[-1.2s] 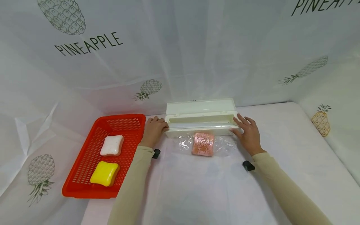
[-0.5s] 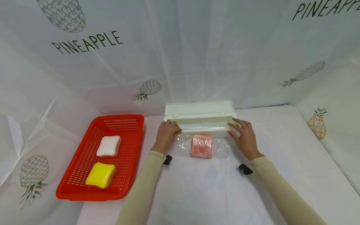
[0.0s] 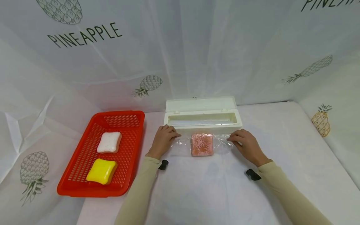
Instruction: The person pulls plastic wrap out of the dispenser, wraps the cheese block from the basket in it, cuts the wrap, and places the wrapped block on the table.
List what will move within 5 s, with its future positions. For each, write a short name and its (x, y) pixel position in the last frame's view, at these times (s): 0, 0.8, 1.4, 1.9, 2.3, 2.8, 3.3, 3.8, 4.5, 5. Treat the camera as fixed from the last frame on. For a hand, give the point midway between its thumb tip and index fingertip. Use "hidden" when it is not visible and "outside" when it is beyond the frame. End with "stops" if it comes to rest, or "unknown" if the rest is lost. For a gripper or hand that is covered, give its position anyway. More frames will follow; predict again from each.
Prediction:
pink cheese block: (202, 145) (202, 145) (201, 151) (201, 157) (201, 157) (201, 162) (201, 162) (201, 162) (202, 168) (203, 172)
clear plastic wrap sheet: (203, 144) (203, 149) (202, 151) (202, 161) (201, 160) (200, 158) (200, 157) (199, 157) (200, 161) (202, 165)
left hand: (179, 137) (182, 141) (200, 151) (204, 176) (203, 172) (204, 178) (200, 171) (204, 174) (202, 180) (203, 184)
right hand: (233, 143) (231, 141) (208, 152) (218, 162) (216, 176) (214, 173) (217, 170) (209, 173) (208, 175) (208, 181)

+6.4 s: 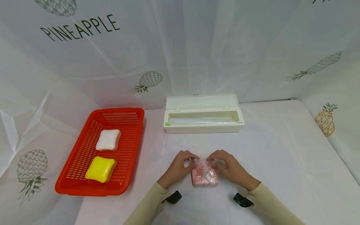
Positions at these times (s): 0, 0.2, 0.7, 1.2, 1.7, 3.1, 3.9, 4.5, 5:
pink cheese block: (205, 173) (205, 173) (203, 175) (204, 175) (205, 173) (217, 165) (271, 145) (271, 146) (278, 148)
clear plastic wrap sheet: (205, 171) (205, 174) (203, 175) (204, 175) (205, 173) (217, 165) (271, 145) (271, 146) (278, 148)
left hand: (198, 164) (200, 173) (203, 184) (203, 184) (202, 180) (213, 168) (264, 146) (247, 146) (183, 129)
right hand: (211, 165) (216, 173) (208, 175) (207, 179) (212, 182) (222, 168) (278, 146) (273, 141) (237, 133)

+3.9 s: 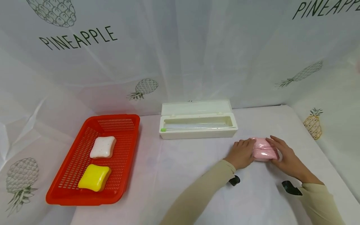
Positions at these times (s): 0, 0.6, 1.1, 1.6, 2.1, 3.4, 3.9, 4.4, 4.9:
pink cheese block: (264, 149) (264, 150) (270, 156) stops
clear plastic wrap sheet: (264, 149) (264, 150) (270, 156) stops
left hand: (258, 150) (241, 151) (178, 134) (172, 133) (172, 131) (171, 124) stops
right hand: (271, 151) (266, 145) (231, 138) (220, 130) (219, 130) (219, 125) (226, 124) (229, 123) (233, 122)

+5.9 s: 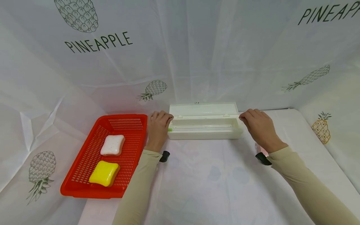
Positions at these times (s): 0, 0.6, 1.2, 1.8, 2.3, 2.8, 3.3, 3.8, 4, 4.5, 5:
clear plastic wrap sheet: (205, 124) (206, 122) (205, 121) (207, 120) (207, 118) (208, 117) (207, 117) (208, 120) (209, 124) (210, 146) (207, 160)
left hand: (173, 117) (170, 116) (168, 113) (166, 111) (164, 108) (163, 105) (160, 106) (160, 111) (160, 118) (167, 164) (169, 191)
right hand: (244, 119) (247, 115) (250, 112) (255, 110) (257, 106) (261, 102) (265, 103) (270, 110) (271, 118) (268, 167) (254, 197)

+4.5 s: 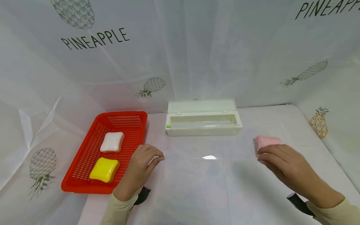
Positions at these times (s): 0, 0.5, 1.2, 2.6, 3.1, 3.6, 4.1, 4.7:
yellow cheese block: (105, 170) (105, 170) (105, 170) (105, 170) (114, 165) (124, 160) (135, 154) (205, 172)
clear plastic wrap sheet: (207, 142) (205, 156) stops
left hand: (164, 160) (167, 187) (168, 194) (109, 160) unknown
right hand: (265, 163) (252, 193) (248, 194) stops

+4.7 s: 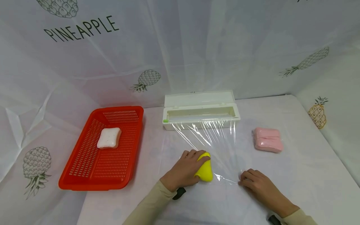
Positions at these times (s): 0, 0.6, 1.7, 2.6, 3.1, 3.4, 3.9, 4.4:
yellow cheese block: (202, 166) (204, 165) (203, 162) (203, 157) (202, 146) (198, 139) (198, 135) (199, 134)
clear plastic wrap sheet: (204, 151) (203, 151) (204, 151) (203, 147) (202, 139) (201, 136) stops
left hand: (205, 169) (209, 169) (181, 174) (200, 164) (199, 147) (198, 136) (197, 141) (196, 137)
right hand: (244, 188) (242, 188) (241, 173) (211, 162) (209, 144) (204, 139) (203, 136) (204, 134)

